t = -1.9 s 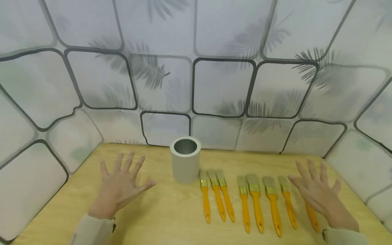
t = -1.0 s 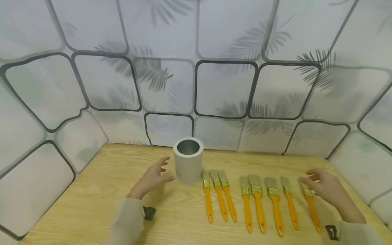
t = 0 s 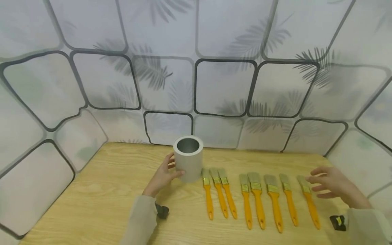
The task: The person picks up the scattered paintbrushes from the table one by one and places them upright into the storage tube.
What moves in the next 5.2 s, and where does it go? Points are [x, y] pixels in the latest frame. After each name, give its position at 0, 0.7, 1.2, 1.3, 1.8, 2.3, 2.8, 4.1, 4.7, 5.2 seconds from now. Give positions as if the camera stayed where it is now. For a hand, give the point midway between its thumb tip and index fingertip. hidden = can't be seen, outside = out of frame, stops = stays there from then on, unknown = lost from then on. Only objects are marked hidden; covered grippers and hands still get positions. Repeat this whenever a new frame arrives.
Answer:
narrow orange-handled paintbrush: [309, 201] [309, 201] [309, 200] [309, 200] [308, 199] [307, 196] [304, 184] [279, 160] [264, 152] [255, 147]
right hand: [309, 175] [311, 189] [310, 196] [309, 196] [308, 195] [309, 190] [304, 180] [282, 158] [269, 151] [259, 147]

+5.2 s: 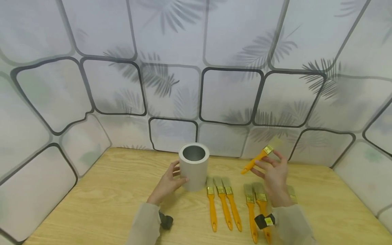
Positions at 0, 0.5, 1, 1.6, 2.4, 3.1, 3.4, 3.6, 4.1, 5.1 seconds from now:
narrow orange-handled paintbrush: [261, 155] [251, 147] [240, 142] [225, 139] [193, 153] [198, 156] stops
right hand: [265, 155] [254, 147] [242, 142] [226, 139] [205, 144] [226, 150] [235, 154] [241, 157] [255, 164] [291, 182]

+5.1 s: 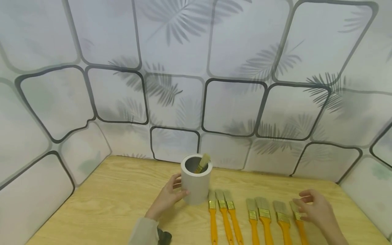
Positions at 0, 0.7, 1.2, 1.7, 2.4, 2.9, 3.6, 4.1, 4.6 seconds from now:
narrow orange-handled paintbrush: [300, 225] [300, 225] [301, 227] [300, 228] [298, 221] [295, 204] [290, 186] [282, 171] [269, 164]
right hand: [296, 196] [301, 213] [300, 220] [299, 220] [299, 212] [298, 196] [296, 182] [288, 170] [275, 163]

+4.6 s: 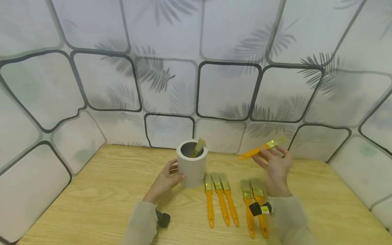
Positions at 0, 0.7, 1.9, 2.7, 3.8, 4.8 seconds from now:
narrow orange-handled paintbrush: [263, 148] [243, 141] [208, 137] [188, 150] stops
right hand: [268, 147] [249, 139] [212, 135] [222, 145] [260, 163] [278, 186]

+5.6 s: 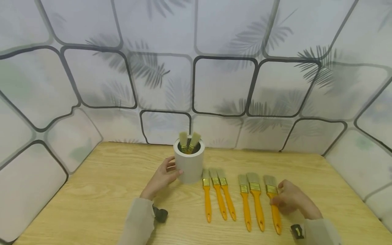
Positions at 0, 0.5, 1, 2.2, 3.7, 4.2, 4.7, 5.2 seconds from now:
wide orange-handled paintbrush: [274, 203] [274, 202] [273, 198] [264, 171] [251, 139] [242, 135] [234, 135] [216, 134]

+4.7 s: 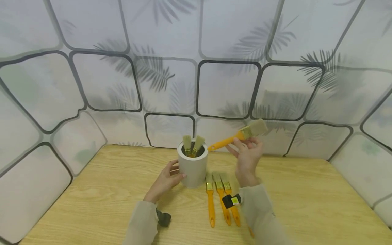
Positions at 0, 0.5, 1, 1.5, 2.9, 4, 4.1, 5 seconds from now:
wide orange-handled paintbrush: [238, 137] [219, 137] [191, 152] stops
right hand: [241, 138] [223, 136] [208, 137] [228, 141] [259, 165] [265, 187] [264, 189] unknown

